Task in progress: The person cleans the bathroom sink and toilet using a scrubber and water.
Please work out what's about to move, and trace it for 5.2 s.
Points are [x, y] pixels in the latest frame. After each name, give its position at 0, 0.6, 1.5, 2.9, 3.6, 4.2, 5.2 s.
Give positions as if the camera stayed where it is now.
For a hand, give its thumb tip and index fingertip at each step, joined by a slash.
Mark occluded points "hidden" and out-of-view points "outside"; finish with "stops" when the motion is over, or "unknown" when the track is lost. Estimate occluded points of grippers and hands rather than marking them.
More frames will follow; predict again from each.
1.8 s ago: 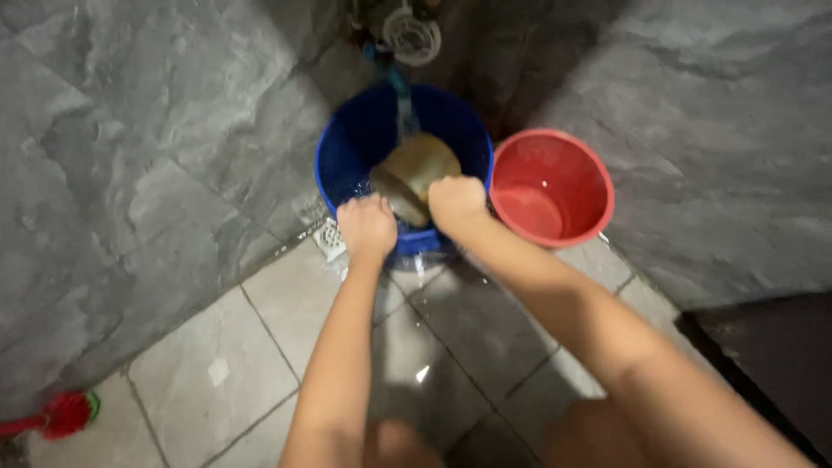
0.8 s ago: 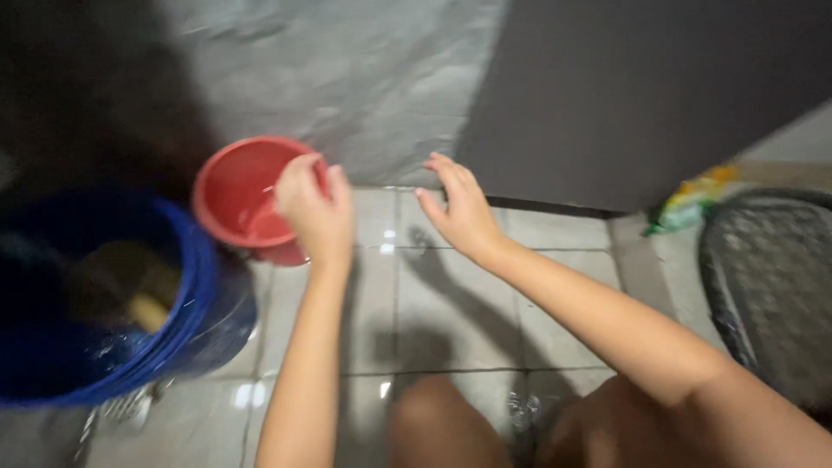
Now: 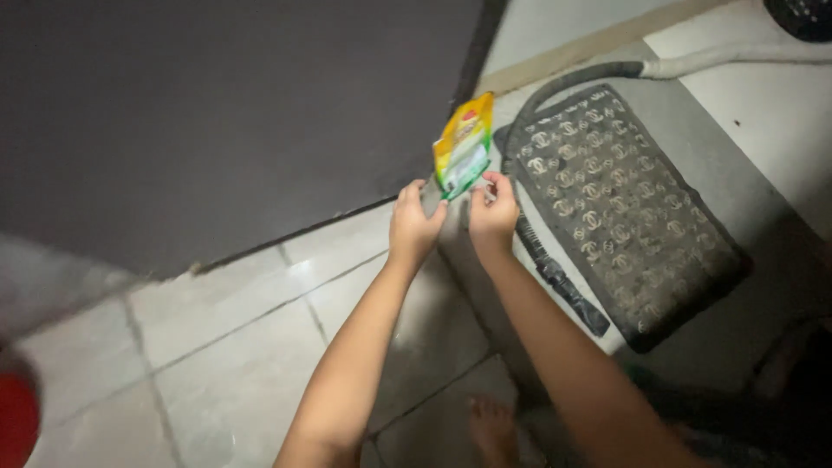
yellow and green detergent pouch: [464, 147] [445, 176] hidden hidden hidden hidden hidden
left hand: [439, 203]/[419, 184] [400, 198]/[398, 198] unknown
right hand: [474, 188]/[480, 176] [460, 199]/[468, 182] unknown

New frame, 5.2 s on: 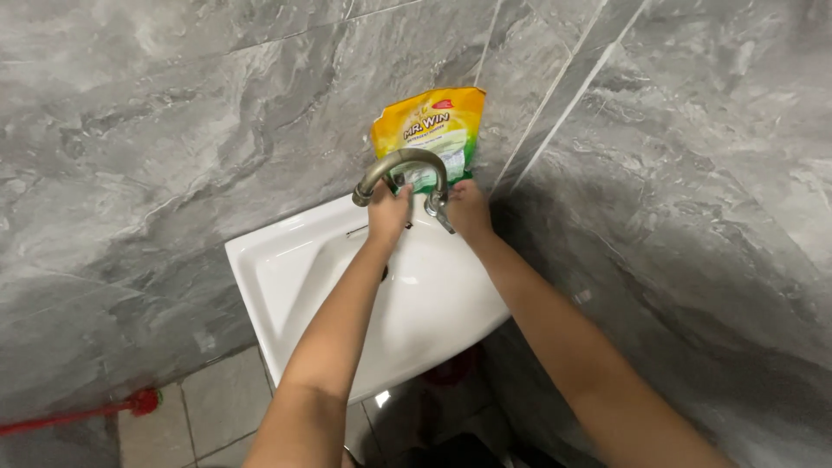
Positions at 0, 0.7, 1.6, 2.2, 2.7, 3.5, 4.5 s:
yellow and green detergent pouch: [428, 138] [425, 148] [412, 161] [455, 144] [454, 152] [385, 273] hidden
left hand: [409, 187]/[390, 177] [404, 197]/[391, 184] [388, 196]/[385, 194] [411, 180]/[405, 160] [405, 195]/[394, 173] [349, 394]/[353, 378] [346, 429]/[346, 421]
right hand: [457, 188]/[458, 184] [452, 170]/[461, 177] [456, 178]/[464, 171] [460, 190]/[464, 198] [465, 203]/[473, 216] [406, 391]/[402, 384] [373, 420]/[371, 419]

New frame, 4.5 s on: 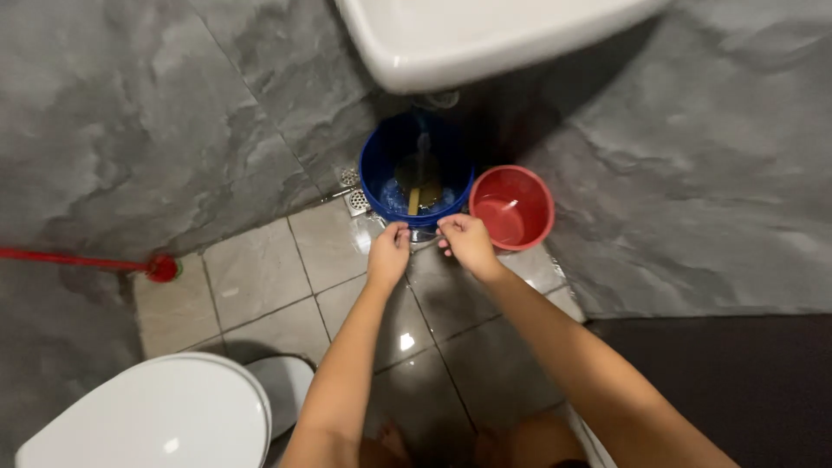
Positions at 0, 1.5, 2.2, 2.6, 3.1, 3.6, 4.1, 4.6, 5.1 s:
yellow plastic water dipper: [417, 179] [412, 199] [409, 179] [460, 186] [540, 222] [525, 222] [440, 254] [364, 274] [367, 270]
small red bucket: [511, 208] [511, 208] [511, 208] [511, 208] [494, 205] [484, 241] [389, 282] [306, 266] [293, 232]
left hand: [407, 232]/[406, 226] [396, 194]/[393, 201] [370, 182]/[368, 184] [429, 201]/[423, 211] [489, 229]/[475, 214] [453, 256]/[452, 240] [349, 285]/[355, 278] [308, 284]/[294, 276] [320, 264]/[312, 259]
right hand: [442, 223]/[437, 225] [403, 215]/[405, 217] [420, 208]/[425, 213] [470, 227]/[473, 226] [540, 246]/[544, 249] [541, 242]/[547, 247] [476, 267]/[481, 266] [393, 291]/[398, 290] [392, 293]/[396, 293]

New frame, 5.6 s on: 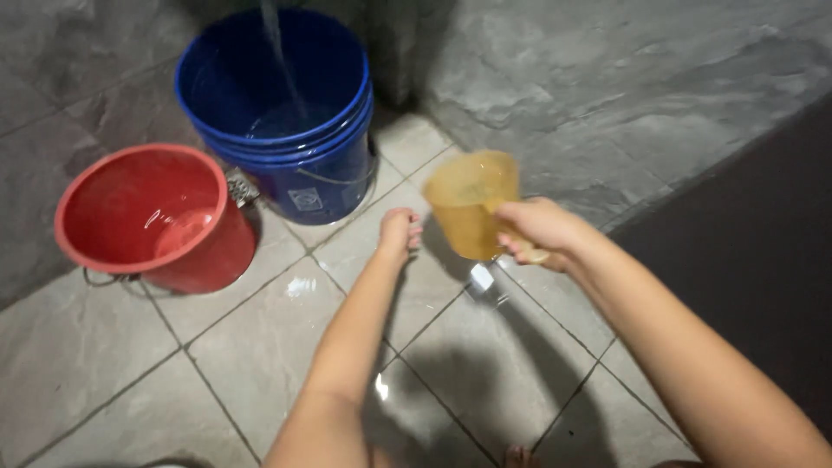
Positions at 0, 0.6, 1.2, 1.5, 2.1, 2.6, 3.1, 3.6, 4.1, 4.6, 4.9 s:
yellow plastic water dipper: [473, 203] [497, 161] [536, 196] [475, 180] [473, 82] [351, 54] [351, 104] [340, 105] outside hidden hidden
left hand: [408, 213]/[409, 209] [418, 216]/[416, 214] [409, 211]/[408, 209] [398, 214]/[397, 213] [306, 166]/[302, 156] [311, 77]/[290, 64] [306, 104]/[302, 96] [301, 99]/[249, 68] [47, 193]/[24, 157] unknown
right hand: [493, 211]/[493, 223] [512, 145]/[506, 149] [533, 182]/[532, 191] [498, 177]/[500, 183] [565, 137]/[569, 158] [379, 75]/[391, 93] [328, 119]/[337, 120] [357, 98]/[374, 122] outside unknown

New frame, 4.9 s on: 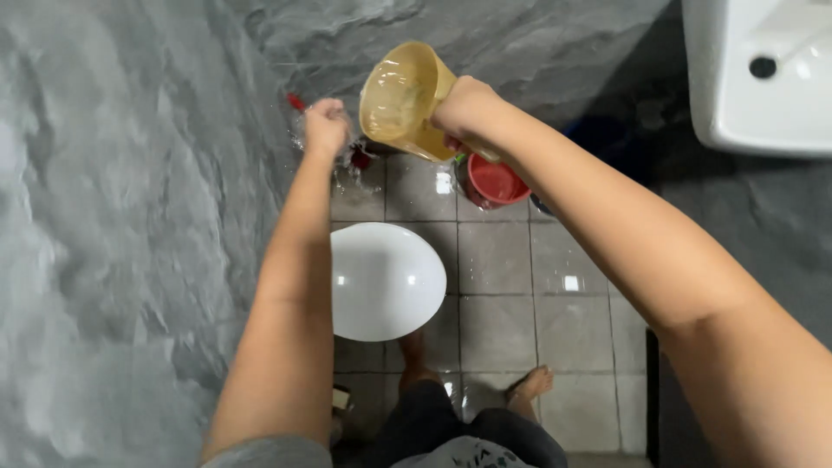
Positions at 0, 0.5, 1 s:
yellow plastic water dipper: [410, 101] [526, 199] [607, 371]
left hand: [340, 111]/[342, 99] [453, 166]/[461, 162] [573, 296]/[584, 292]
right hand: [434, 116]/[448, 124] [537, 236]/[534, 250] [569, 395]/[576, 408]

